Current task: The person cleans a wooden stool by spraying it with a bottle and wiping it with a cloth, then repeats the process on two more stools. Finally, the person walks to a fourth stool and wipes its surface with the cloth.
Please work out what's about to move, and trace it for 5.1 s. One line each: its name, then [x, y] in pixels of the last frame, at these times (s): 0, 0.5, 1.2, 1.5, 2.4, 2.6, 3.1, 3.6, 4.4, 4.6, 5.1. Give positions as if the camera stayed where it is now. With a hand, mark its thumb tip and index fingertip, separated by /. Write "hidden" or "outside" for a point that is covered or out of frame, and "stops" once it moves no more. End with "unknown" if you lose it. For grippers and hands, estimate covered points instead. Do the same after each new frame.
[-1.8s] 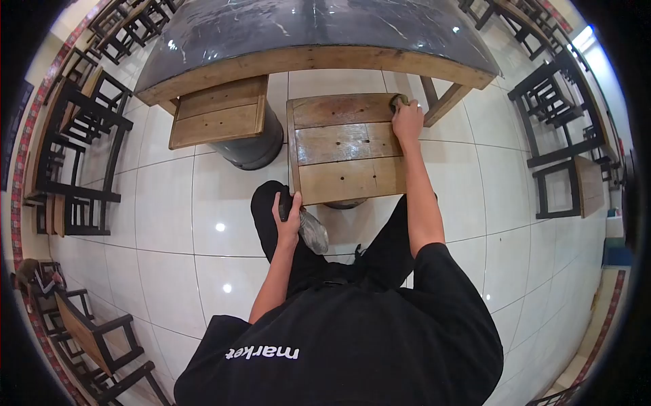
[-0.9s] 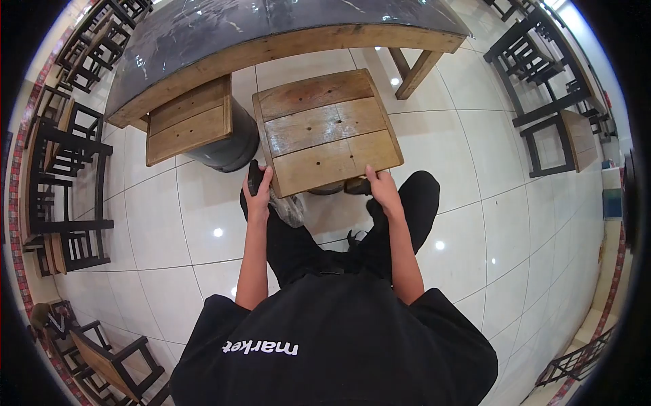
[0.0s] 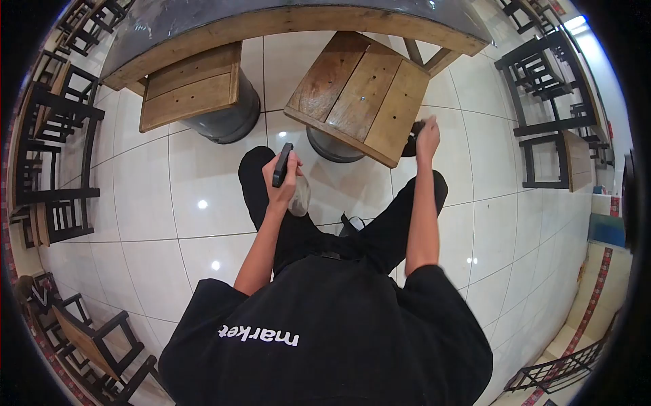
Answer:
wooden stool with gray barrel base: [356, 101] [360, 102] [395, 96] [392, 94] [395, 91] [400, 90] [398, 94] [397, 94] [396, 91] [396, 93] [372, 121]
clear spray bottle with black nozzle: [296, 191] [308, 204] [304, 186] [314, 169] [331, 167] [331, 169] [332, 163] [322, 167] [331, 166] [325, 164] [297, 203]
green and black cleaning cloth: [412, 140] [376, 195] [407, 108] [379, 101] [441, 133] [385, 132] [449, 136] [354, 144] [446, 134] [428, 153] [320, 206]
left hand: [294, 154]/[300, 160] [317, 168]/[320, 177] [305, 145]/[308, 148] [318, 119]/[324, 124] [350, 129]/[345, 125] [346, 127]/[343, 125] [349, 127]/[345, 125] [343, 125]/[342, 122] [353, 127]/[347, 122] [339, 122]/[334, 117] [296, 162]/[292, 154]
right hand: [433, 116]/[422, 122] [397, 160]/[388, 163] [406, 122]/[412, 109] [366, 109]/[368, 93] [426, 130]/[439, 130] [356, 141]/[362, 129] [451, 129]/[458, 134] [340, 153]/[348, 139] [447, 117]/[445, 121] [436, 124]/[435, 135] [344, 177]/[331, 177]

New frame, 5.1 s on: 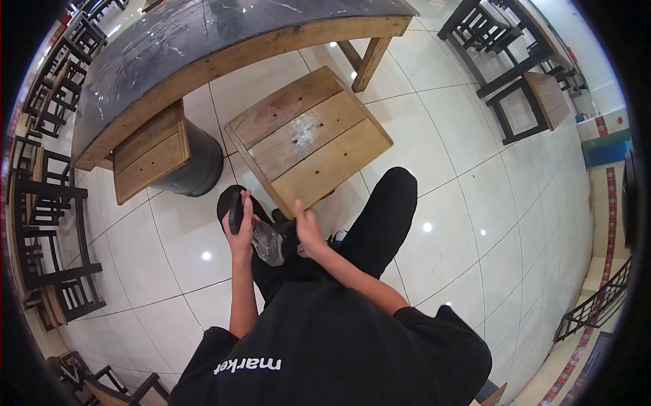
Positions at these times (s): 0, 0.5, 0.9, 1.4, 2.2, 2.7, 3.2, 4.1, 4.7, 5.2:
wooden stool with gray barrel base: [308, 138] [275, 138] [257, 144] [277, 131] [285, 129] [285, 129] [290, 125] stops
clear spray bottle with black nozzle: [261, 236] [247, 242] [251, 248] [267, 239] [294, 237] [230, 208] [235, 206] [232, 206] [231, 198] [233, 198]
green and black cleaning cloth: [288, 232] [244, 215] [330, 213] [352, 175] [370, 171] [305, 132] [267, 170] [230, 193] [333, 162] [303, 177]
left hand: [248, 199]/[245, 192] [227, 213]/[230, 214] [223, 216]/[235, 220] [249, 202]/[258, 210] [302, 200]/[305, 209] [207, 162]/[212, 164] [228, 158]/[225, 156] stops
right hand: [300, 200]/[292, 202] [240, 220]/[241, 213] [334, 181]/[340, 181] [357, 137]/[358, 146] [380, 169]/[376, 162] [280, 144]/[275, 128] [253, 194]/[246, 186] [240, 200]/[230, 192] [343, 173]/[334, 169] [332, 176]/[321, 172]

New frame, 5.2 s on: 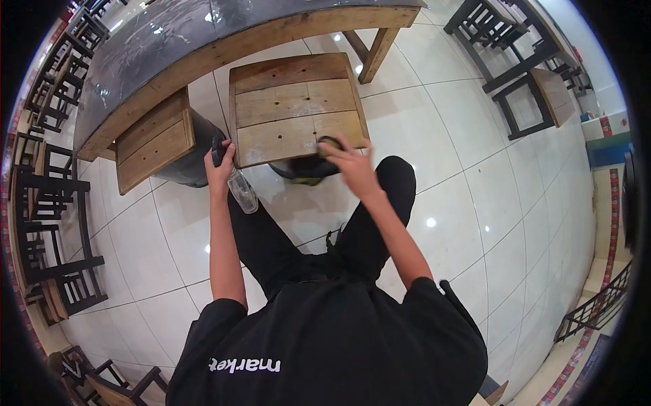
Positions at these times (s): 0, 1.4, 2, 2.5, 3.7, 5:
wooden stool with gray barrel base: [298, 111] [298, 108] [300, 106] [302, 107] [307, 96] [307, 96]
clear spray bottle with black nozzle: [238, 186] [240, 184] [243, 184] [237, 174] [270, 219] [297, 210]
green and black cleaning cloth: [310, 164] [304, 153] [405, 144] [364, 155] [338, 209] [379, 181]
left hand: [232, 144]/[230, 142] [233, 145]/[232, 143] [239, 145]/[236, 143] [237, 133]/[234, 133] [264, 181]/[269, 187] [309, 177]/[310, 184]
right hand: [341, 164]/[330, 160] [310, 166]/[299, 166] [389, 140]/[384, 136] [366, 116]/[358, 125] [348, 180]/[340, 179] [409, 168]/[399, 156]

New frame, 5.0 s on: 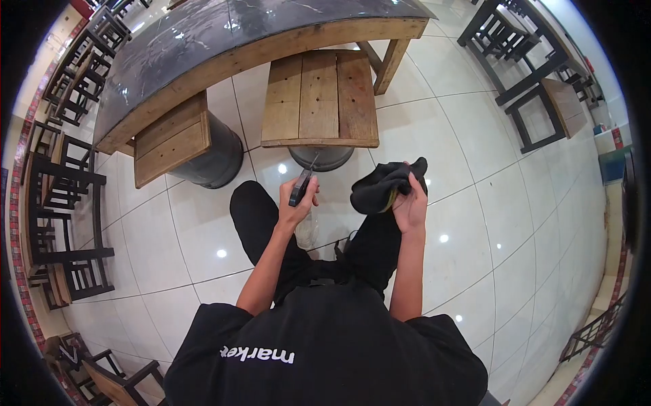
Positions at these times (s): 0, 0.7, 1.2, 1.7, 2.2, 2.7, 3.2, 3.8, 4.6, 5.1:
wooden stool with gray barrel base: [320, 104] [320, 104] [320, 104] [322, 102] [328, 100] [330, 104] [332, 102] [332, 100] [330, 101] [297, 121]
clear spray bottle with black nozzle: [304, 210] [323, 217] [258, 187] [264, 185] [285, 193] [278, 192] [272, 191] [274, 191] [274, 188] [262, 215]
green and black cleaning cloth: [384, 186] [402, 179] [364, 132] [327, 142] [334, 138] [374, 139] [322, 151] [335, 147] [388, 138] [316, 199]
left hand: [316, 179]/[318, 186] [345, 182]/[343, 192] [248, 135]/[252, 143] [264, 140]/[263, 143] [284, 150]/[280, 147] [287, 149]/[284, 147] [287, 150]/[286, 149] [286, 149]/[285, 149] [287, 146]/[285, 145] [238, 190]/[245, 191]
right hand: [414, 173]/[404, 162] [425, 182]/[416, 165] [349, 151]/[364, 126] [307, 157]/[299, 136] [303, 156]/[298, 139] [353, 157]/[360, 128] [311, 168]/[301, 155] [311, 167]/[310, 141] [391, 129]/[393, 128] [316, 182]/[315, 187]

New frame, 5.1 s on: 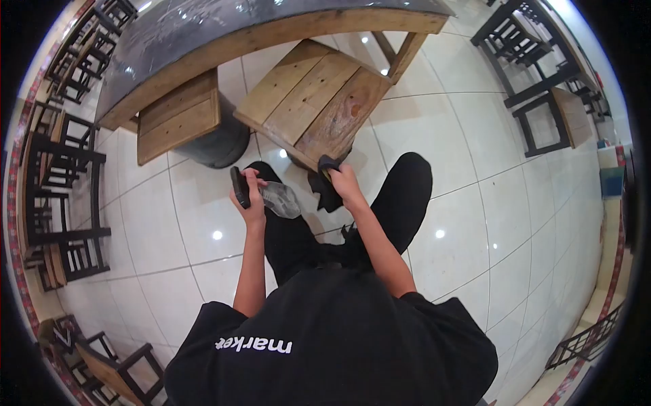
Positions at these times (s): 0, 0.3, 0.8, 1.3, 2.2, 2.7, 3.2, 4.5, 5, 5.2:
wooden stool with gray barrel base: [313, 104] [296, 101] [294, 98] [294, 98] [294, 98] [295, 92] [297, 99] [302, 93] stops
clear spray bottle with black nozzle: [273, 197] [278, 217] [292, 217] [311, 200] [265, 196] [267, 191] [268, 190] [270, 184] [276, 183] [275, 177]
green and black cleaning cloth: [327, 184] [285, 176] [358, 184] [358, 174] [295, 135] [294, 139] [348, 104] [330, 125] [371, 80] [366, 95]
left hand: [249, 170]/[255, 171] [257, 188]/[265, 192] [291, 177]/[293, 189] [321, 163]/[320, 174] [248, 145]/[252, 149] [257, 148]/[255, 148] [261, 144]/[257, 146] [267, 142]/[264, 144] [274, 138]/[270, 138] [269, 135]/[266, 136]
right hand: [328, 167]/[325, 172] [283, 170]/[285, 169] [366, 174]/[356, 175] [378, 166]/[360, 161] [301, 169]/[274, 151] [281, 172]/[266, 149] [340, 124]/[352, 97] [319, 136]/[339, 107] [367, 82]/[379, 66] [372, 92]/[378, 73]

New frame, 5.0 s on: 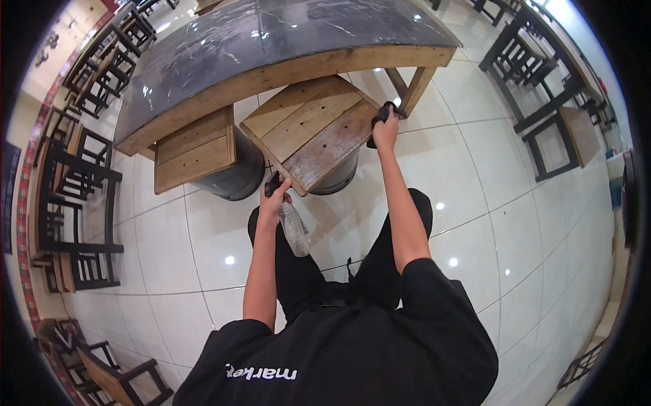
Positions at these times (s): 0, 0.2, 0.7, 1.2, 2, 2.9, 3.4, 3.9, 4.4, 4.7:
wooden stool with gray barrel base: [312, 132] [315, 132] [334, 114] [337, 103] [334, 106] stops
clear spray bottle with black nozzle: [291, 222] [290, 217] [280, 168] [293, 151] [286, 160] [232, 231] hidden hidden hidden hidden
green and black cleaning cloth: [384, 120] [379, 135] [381, 139] [384, 114] [385, 124] [417, 194] [248, 323] [105, 230] [84, 160] [63, 116]
left hand: [289, 179]/[286, 178] [285, 176]/[282, 176] [281, 124]/[277, 129] [287, 108]/[284, 115] [284, 116]/[281, 122] [242, 209]/[236, 217] unknown
right hand: [380, 122]/[391, 104] [384, 132]/[390, 113] [391, 117]/[394, 106] [390, 94]/[392, 80] [390, 103]/[392, 93] [423, 190]/[412, 188] [255, 300]/[243, 300] [99, 212]/[109, 213] [81, 153]/[88, 158] [61, 113]/[65, 116]

